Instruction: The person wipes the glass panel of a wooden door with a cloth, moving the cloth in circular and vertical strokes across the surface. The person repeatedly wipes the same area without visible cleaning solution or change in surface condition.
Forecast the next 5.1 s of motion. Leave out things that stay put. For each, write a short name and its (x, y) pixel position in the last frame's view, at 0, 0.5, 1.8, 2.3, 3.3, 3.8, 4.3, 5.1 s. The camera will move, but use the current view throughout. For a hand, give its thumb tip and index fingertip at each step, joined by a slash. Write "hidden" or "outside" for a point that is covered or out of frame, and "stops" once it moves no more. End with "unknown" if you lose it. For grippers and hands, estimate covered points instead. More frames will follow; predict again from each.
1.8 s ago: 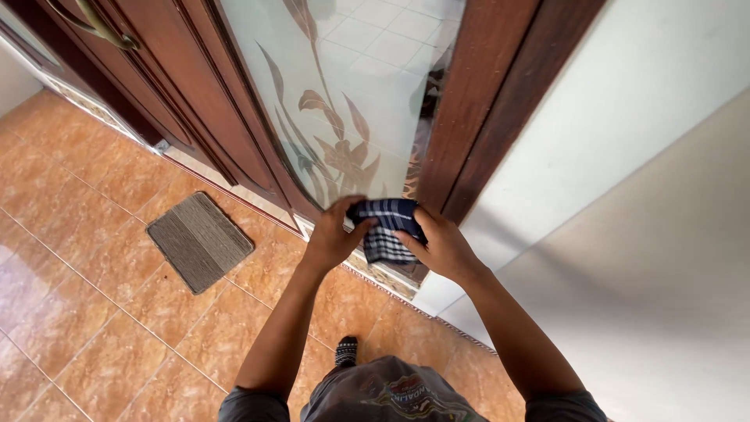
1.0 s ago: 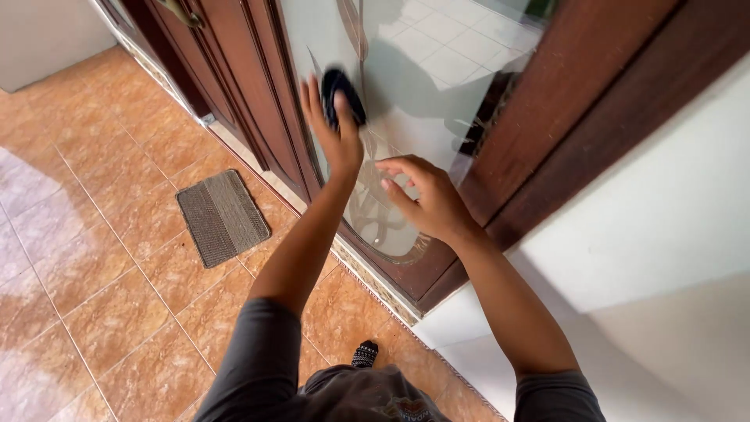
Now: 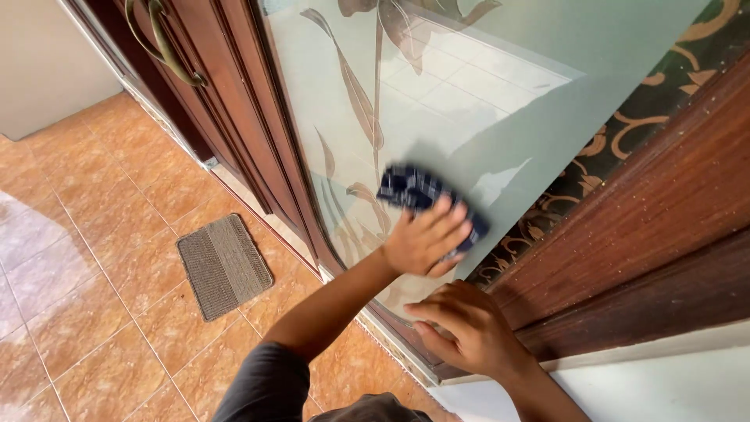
navy plaid cloth: (429, 207) (338, 51) (328, 27) (403, 252) outside outside (494, 255) (405, 220)
left hand: (465, 254)/(467, 226) (391, 69)/(349, 10) (397, 49)/outside (414, 274)/(440, 258) outside outside outside/(343, 399) (396, 275)/(358, 192)
right hand: (418, 320)/(407, 311) (412, 286)/(403, 276) (416, 329)/(407, 328) (416, 387)/(408, 385) outside outside (467, 274)/(433, 227) (385, 258)/(364, 209)

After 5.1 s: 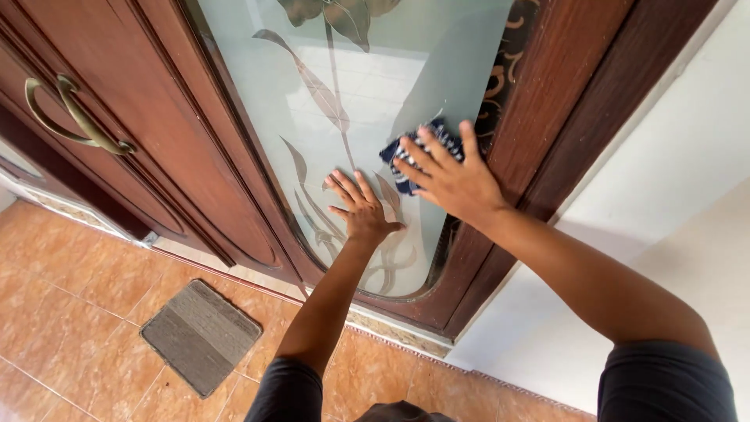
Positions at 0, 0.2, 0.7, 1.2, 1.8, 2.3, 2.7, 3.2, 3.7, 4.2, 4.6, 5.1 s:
navy plaid cloth: (422, 156) (443, 8) (444, 108) (373, 163) (363, 93) outside (396, 136) (379, 137) (438, 46) (495, 154) (482, 235) (418, 186)
left hand: (409, 229)/(355, 172) (411, 228)/(358, 171) (407, 227)/(359, 170) (407, 227)/(358, 173) (405, 223)/(359, 171) (406, 219)/(359, 169) (405, 223)/(362, 173) (406, 225)/(362, 173) (408, 222)/(366, 170) (450, 318)/(435, 286) (494, 378)/(477, 349) (403, 348)/(390, 326)
right hand: (413, 196)/(390, 157) (403, 45)/outside (431, 141)/(406, 98) (374, 180)/(348, 161) (328, 137)/(323, 79) outside (399, 159)/(367, 132) (376, 155)/(349, 134) (403, 42)/(393, 30) (500, 171)/(461, 154) (483, 262)/(461, 234) (457, 94)/(440, 56)

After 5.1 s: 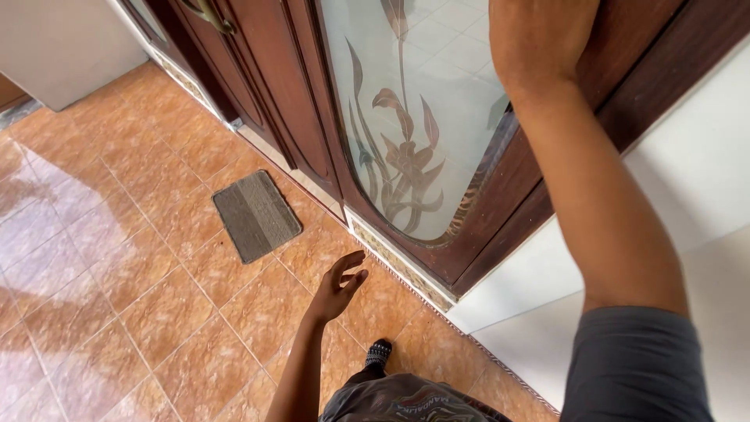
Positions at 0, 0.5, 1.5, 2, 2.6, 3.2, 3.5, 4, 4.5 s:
navy plaid cloth: (433, 130) (386, 62) (421, 286) (500, 375) (456, 271) outside (413, 86) (430, 60) outside
left hand: (363, 273)/(364, 253) (325, 234)/(327, 221) (345, 293)/(347, 278) (501, 363)/(494, 352) (481, 309)/(465, 261) (367, 12)/outside (434, 114)/(412, 85) (454, 83)/(430, 44) outside
right hand: (479, 25)/outside (373, 91)/(356, 61) (421, 273)/(413, 267) (515, 371)/(498, 362) (470, 280)/(451, 264) (424, 131)/(402, 140) (458, 130)/(443, 140) (464, 126)/(454, 123) (411, 147)/(406, 144)

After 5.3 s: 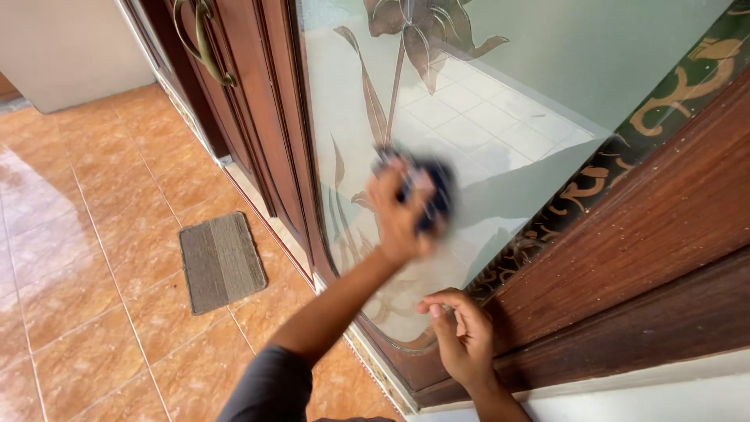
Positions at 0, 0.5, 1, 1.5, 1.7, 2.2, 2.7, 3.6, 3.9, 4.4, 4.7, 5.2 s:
navy plaid cloth: (418, 191) (329, 102) (361, 196) (416, 253) (356, 204) (440, 257) (375, 145) outside outside outside (494, 376) (651, 343)
left hand: (435, 223)/(426, 183) (340, 111)/(312, 86) (371, 221)/(363, 187) (415, 292)/(434, 263) (368, 222)/(362, 196) (453, 292)/(462, 270) (388, 160)/(374, 132) outside outside outside outside/(377, 409) (443, 351)/(440, 299)
right hand: (435, 309)/(426, 302) (427, 307)/(417, 305) (434, 310)/(425, 304) (425, 305)/(417, 302) (420, 310)/(412, 305) (464, 336)/(455, 329) (451, 338)/(441, 333) outside outside (554, 373)/(606, 313) (456, 407)/(435, 356) (573, 308)/(574, 253)

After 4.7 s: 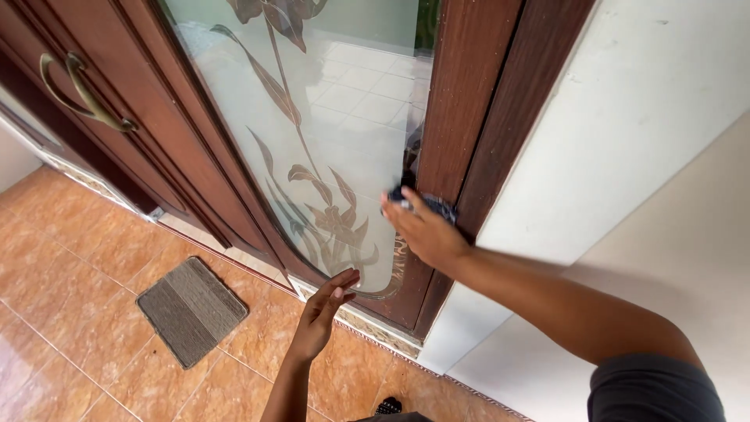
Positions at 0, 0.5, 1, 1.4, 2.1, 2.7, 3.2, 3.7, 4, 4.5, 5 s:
navy plaid cloth: (422, 207) (466, 98) (489, 60) (427, 216) (441, 278) (410, 395) (311, 343) (282, 272) (288, 248) (252, 236) (272, 225)
left hand: (340, 290)/(355, 273) (388, 218)/(369, 176) (379, 238)/(368, 189) (378, 234)/(368, 184) (354, 337)/(350, 303) (404, 384)/(403, 372) (305, 329)/(304, 296) (272, 264)/(284, 247) (263, 250)/(268, 235) (297, 265)/(286, 248) (282, 252)/(267, 220)
right hand: (407, 243)/(379, 213) (428, 107)/(408, 64) (439, 88)/(412, 53) (404, 230)/(395, 216) (409, 293)/(411, 290) (434, 394)/(424, 362) (316, 340)/(307, 306) (286, 284)/(281, 260) (311, 247)/(297, 242) (263, 250)/(234, 244) (290, 254)/(268, 229)

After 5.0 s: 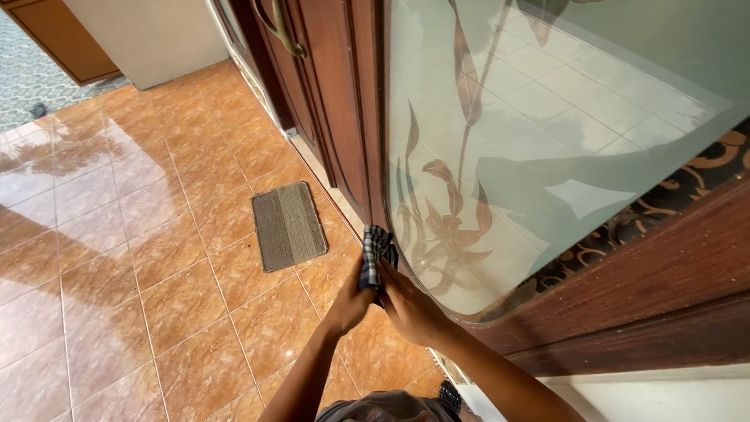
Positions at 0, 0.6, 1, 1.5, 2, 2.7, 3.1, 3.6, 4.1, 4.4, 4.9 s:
navy plaid cloth: (377, 258) (401, 74) (476, 184) (501, 198) (405, 94) (661, 142) (524, 288) (645, 286) (460, 210) (391, 83) (377, 125)
left hand: (376, 295)/(374, 247) (420, 100)/(397, 68) (491, 227)/(478, 182) (537, 231)/(512, 179) (396, 74)/(383, 76) (684, 233)/(726, 126) (543, 328)/(548, 288) (665, 358)/(685, 296) (481, 243)/(478, 201) (411, 113)/(394, 66) (447, 140)/(418, 100)
right hand: (382, 298)/(372, 263) (469, 270)/(454, 254) (513, 273)/(507, 249) (505, 276)/(492, 264) (493, 270)/(482, 262) (528, 357)/(515, 349) outside/(532, 420) outside (503, 369)/(490, 355) (461, 297)/(451, 288) (356, 165)/(347, 148)

